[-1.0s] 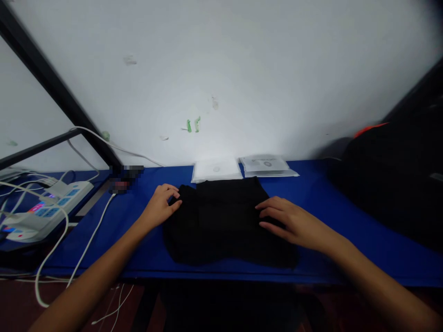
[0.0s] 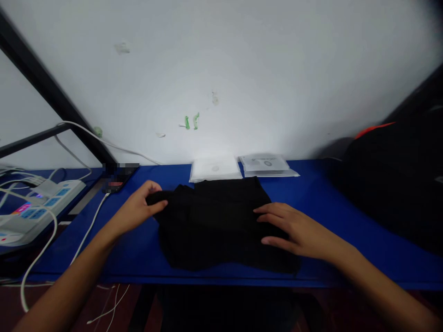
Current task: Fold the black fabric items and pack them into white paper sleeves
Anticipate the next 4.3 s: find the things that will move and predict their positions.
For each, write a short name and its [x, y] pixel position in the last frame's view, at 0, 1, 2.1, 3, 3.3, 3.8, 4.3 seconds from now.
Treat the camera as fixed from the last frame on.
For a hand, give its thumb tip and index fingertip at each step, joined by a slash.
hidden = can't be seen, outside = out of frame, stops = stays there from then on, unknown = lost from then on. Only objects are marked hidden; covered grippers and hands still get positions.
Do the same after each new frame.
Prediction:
black fabric piece: [215, 205] [221, 201] [237, 204] [233, 199] [222, 201] stops
white paper sleeve: [215, 169] [215, 169] [215, 169] [219, 167] [224, 176] [209, 181] [201, 186]
left hand: [168, 200]/[160, 195] [188, 201]/[182, 203] [223, 215]/[227, 208] [206, 177]/[212, 178] [209, 194]/[219, 188] [205, 199]/[215, 195] [200, 203]/[214, 190]
right hand: [264, 240]/[256, 223] [258, 250]/[246, 226] [258, 226]/[248, 206] [251, 218]/[223, 203] [242, 216]/[223, 207] [242, 209]/[224, 194] [242, 209]/[225, 196]

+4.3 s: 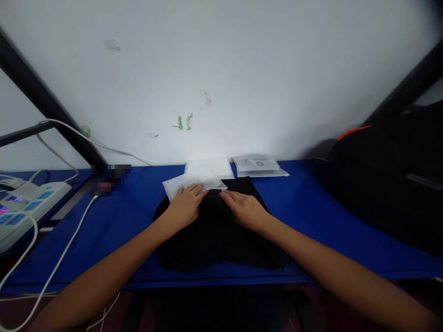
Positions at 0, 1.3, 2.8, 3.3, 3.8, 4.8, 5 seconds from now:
black fabric piece: [215, 201] [215, 212] hidden hidden hidden hidden hidden
white paper sleeve: [195, 186] [197, 193] [205, 196] [215, 197] [228, 193] [224, 192] [218, 186]
left hand: [194, 204]/[208, 191] [201, 218]/[225, 190] [210, 226]/[239, 196] [217, 232]/[247, 204] [215, 212]/[218, 216] [211, 204]/[213, 208] [201, 194]/[203, 198]
right hand: [235, 209]/[218, 197] [224, 209]/[213, 203] [218, 219]/[205, 205] unknown

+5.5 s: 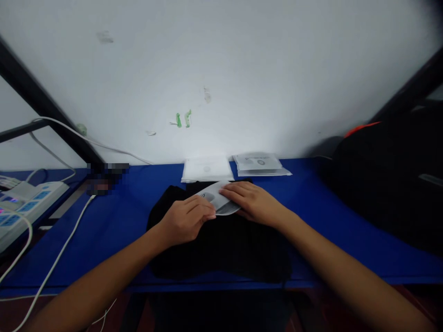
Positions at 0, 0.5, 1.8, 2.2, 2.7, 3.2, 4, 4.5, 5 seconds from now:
black fabric piece: [220, 240] [220, 240] [220, 240] [214, 230] [214, 209] [215, 202] [217, 207] [213, 209] [212, 208]
white paper sleeve: [219, 198] [242, 165] [262, 157] stops
left hand: [211, 214]/[214, 216] [192, 196]/[197, 196] [162, 248]/[174, 243] [162, 229]/[163, 230] [177, 199]/[176, 200] [184, 195]/[184, 185] [180, 209]/[183, 202] [161, 220]/[164, 222] [168, 223]/[169, 209]
right hand: [233, 205]/[221, 192] [263, 168]/[249, 159] [249, 233]/[234, 209] [271, 240]/[261, 240] [248, 209]/[244, 198] [247, 192]/[242, 183] [264, 227]/[256, 227] [256, 229]/[245, 224] [256, 229]/[246, 226]

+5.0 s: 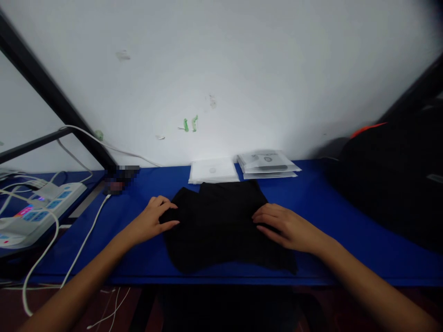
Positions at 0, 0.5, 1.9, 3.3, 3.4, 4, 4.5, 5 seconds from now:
black fabric piece: [219, 207] [219, 206] [223, 205] [235, 202] [235, 202] [229, 198] [218, 200] [227, 208]
white paper sleeve: [213, 171] [213, 171] [213, 171] [213, 171] [213, 171] [216, 171] [219, 179] [219, 186]
left hand: [177, 221]/[178, 208] [174, 216]/[171, 211] [197, 206]/[186, 201] [225, 206]/[230, 203] [228, 204]/[232, 200] [205, 177]/[210, 179] [213, 206]/[225, 188] [216, 209]/[231, 193]
right hand: [261, 228]/[252, 225] [262, 229]/[252, 221] [259, 240]/[247, 223] [247, 221]/[238, 192] [243, 212]/[231, 192] [246, 208]/[225, 195] [234, 208]/[220, 200] [235, 201]/[230, 197]

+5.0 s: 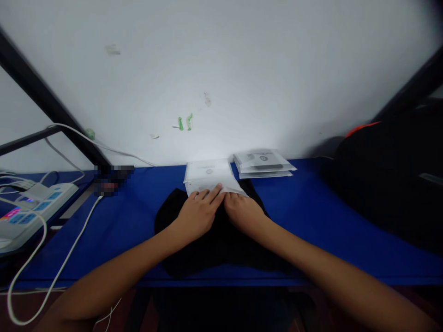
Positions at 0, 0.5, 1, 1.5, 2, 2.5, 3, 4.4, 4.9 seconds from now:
white paper sleeve: [213, 185] [212, 187] [211, 194] [217, 193] [223, 190] [219, 191] [223, 188] [265, 151] [265, 151]
left hand: [210, 209]/[225, 193] [208, 210]/[222, 186] [217, 222]/[233, 198] [206, 212]/[231, 195] [214, 204]/[218, 207] [208, 204]/[217, 207] [201, 196]/[209, 199] [173, 280]/[185, 245] [168, 265]/[174, 259]
right hand: [230, 201]/[225, 197] [225, 201]/[216, 193] [220, 217]/[213, 205] [225, 207]/[215, 202] [222, 207]/[219, 205] [228, 204]/[221, 204] [253, 175]/[248, 177] [261, 189]/[252, 176] [279, 268]/[265, 258]

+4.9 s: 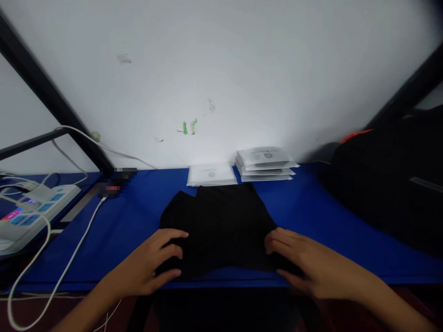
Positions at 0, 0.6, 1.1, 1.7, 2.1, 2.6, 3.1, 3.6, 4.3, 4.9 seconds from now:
black fabric piece: [223, 231] [224, 227] [223, 207] [230, 206] [226, 208] [221, 208] [219, 207] [217, 201] [230, 206] [230, 203]
left hand: [175, 267]/[180, 260] [174, 229]/[179, 230] [193, 190]/[193, 187] [199, 203]/[202, 201] [183, 205]/[183, 195] [176, 230]/[175, 234] [172, 213]/[165, 214] [177, 175]/[167, 174] [207, 202]/[202, 190] [200, 200]/[198, 197]
right hand: [284, 269]/[269, 259] [279, 232]/[274, 236] [253, 192]/[246, 187] [264, 199]/[256, 199] [266, 226]/[258, 224] [259, 229]/[253, 228] [260, 230]/[255, 224] [257, 238]/[249, 226] [257, 238]/[250, 227] [262, 229]/[255, 217]

